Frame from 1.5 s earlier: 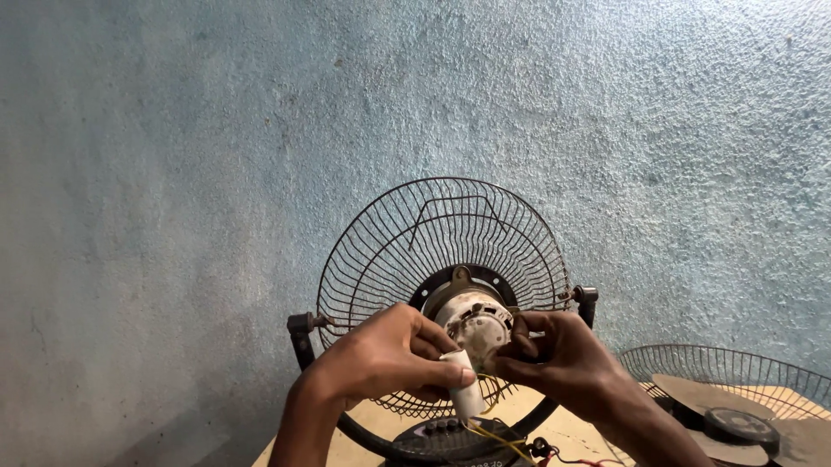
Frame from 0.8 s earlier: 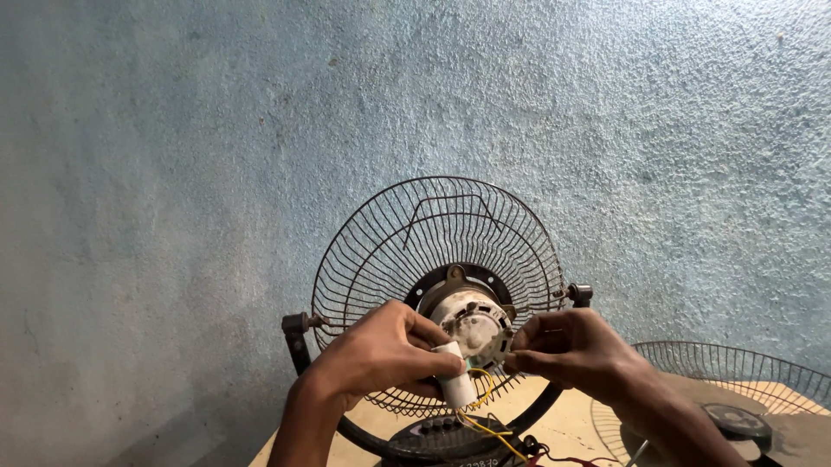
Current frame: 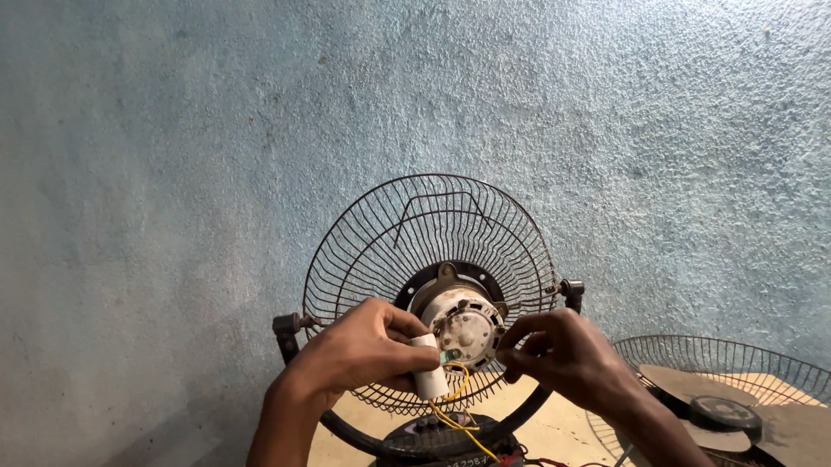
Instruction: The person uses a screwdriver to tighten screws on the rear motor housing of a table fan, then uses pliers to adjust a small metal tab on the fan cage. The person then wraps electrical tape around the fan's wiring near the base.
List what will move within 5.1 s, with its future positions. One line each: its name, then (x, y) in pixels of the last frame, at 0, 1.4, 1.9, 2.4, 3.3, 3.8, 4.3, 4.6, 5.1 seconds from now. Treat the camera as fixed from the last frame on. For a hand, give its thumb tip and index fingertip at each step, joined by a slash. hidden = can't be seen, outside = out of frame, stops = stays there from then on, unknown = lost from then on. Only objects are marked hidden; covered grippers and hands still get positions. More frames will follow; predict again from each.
white cylindrical capacitor with wires: (428, 367) (427, 354) (454, 342) (438, 322) (455, 330) (467, 340) (478, 341) (484, 332) (475, 352)
left hand: (438, 359)/(413, 331) (427, 347)/(423, 326) (460, 335)/(452, 321) (443, 312)/(436, 310) (459, 329)/(446, 302) (466, 341)/(454, 305) (477, 344)/(460, 305) (477, 323)/(472, 298) (474, 357)/(465, 326)
right hand: (497, 359)/(496, 351) (481, 339)/(467, 340) (485, 340)/(474, 338) (485, 341)/(476, 346) (496, 342)/(502, 345) (494, 352)/(489, 331) (502, 329)/(504, 330) (507, 324)/(508, 326) (504, 346)/(504, 350)

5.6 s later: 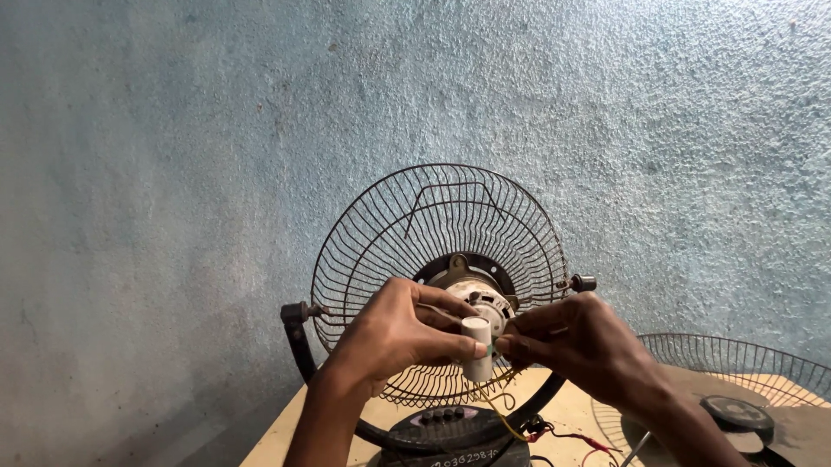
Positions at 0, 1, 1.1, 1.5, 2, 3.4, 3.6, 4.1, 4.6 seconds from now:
white cylindrical capacitor with wires: (476, 349) (473, 327) (463, 328) (432, 318) (430, 321) (471, 332) (473, 333) (485, 318) (505, 303)
left hand: (473, 359)/(468, 316) (480, 327)/(463, 302) (470, 326)/(456, 307) (440, 313)/(427, 301) (440, 317)/(426, 302) (478, 328)/(463, 309) (482, 328)/(467, 309) (494, 318)/(469, 301) (512, 299)/(483, 293)
right hand: (508, 344)/(500, 333) (507, 326)/(500, 319) (507, 327)/(496, 314) (531, 322)/(525, 311) (521, 335)/(515, 322) (500, 323)/(497, 333) (502, 331)/(499, 335) (512, 347)/(493, 320) (495, 331)/(498, 300)

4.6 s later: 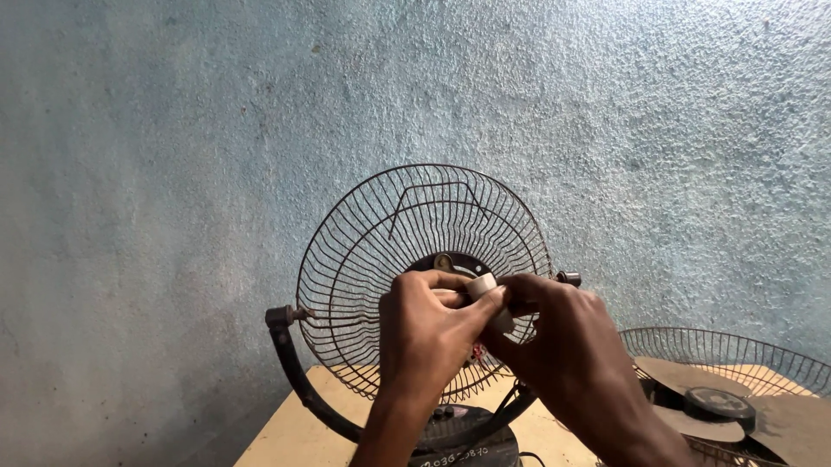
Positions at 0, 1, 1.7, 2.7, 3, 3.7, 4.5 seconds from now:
white cylindrical capacitor with wires: (490, 300) (514, 301) (504, 303) (510, 293) (506, 290) (502, 307) (510, 313)
left hand: (495, 295)/(468, 290) (465, 291)/(476, 286) (448, 296)/(472, 299) (460, 297)/(452, 275) (457, 297)/(447, 281) (456, 303)/(458, 278) (457, 306)/(461, 282)
right hand: (480, 328)/(483, 297) (500, 323)/(504, 288) (492, 326)/(491, 284) (501, 321)/(496, 271) (501, 317)/(494, 275) (494, 328)/(491, 290) (504, 333)/(503, 295)

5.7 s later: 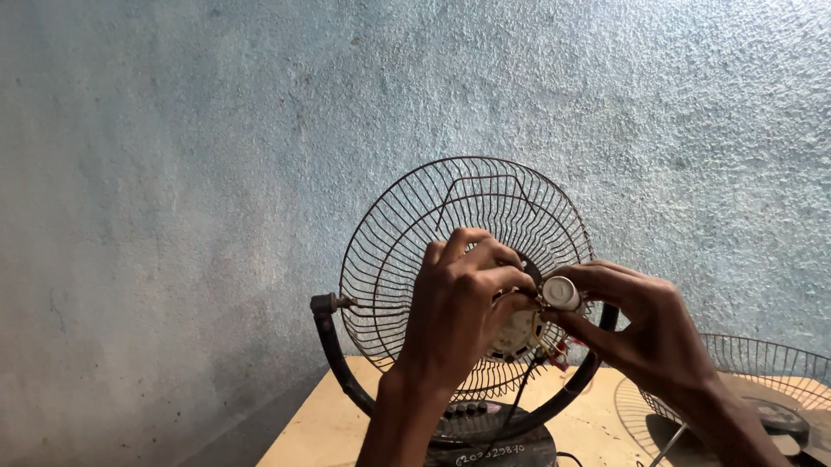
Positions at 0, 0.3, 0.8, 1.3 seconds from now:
white cylindrical capacitor with wires: (561, 294) (570, 303) (590, 310) (578, 307)
left hand: (524, 302)/(528, 287) (534, 311)/(539, 290) (542, 323)/(537, 304) (532, 312)/(531, 290)
right hand: (557, 323)/(552, 288) (561, 328)/(553, 292) (568, 338)/(558, 297) (560, 327)/(559, 289)

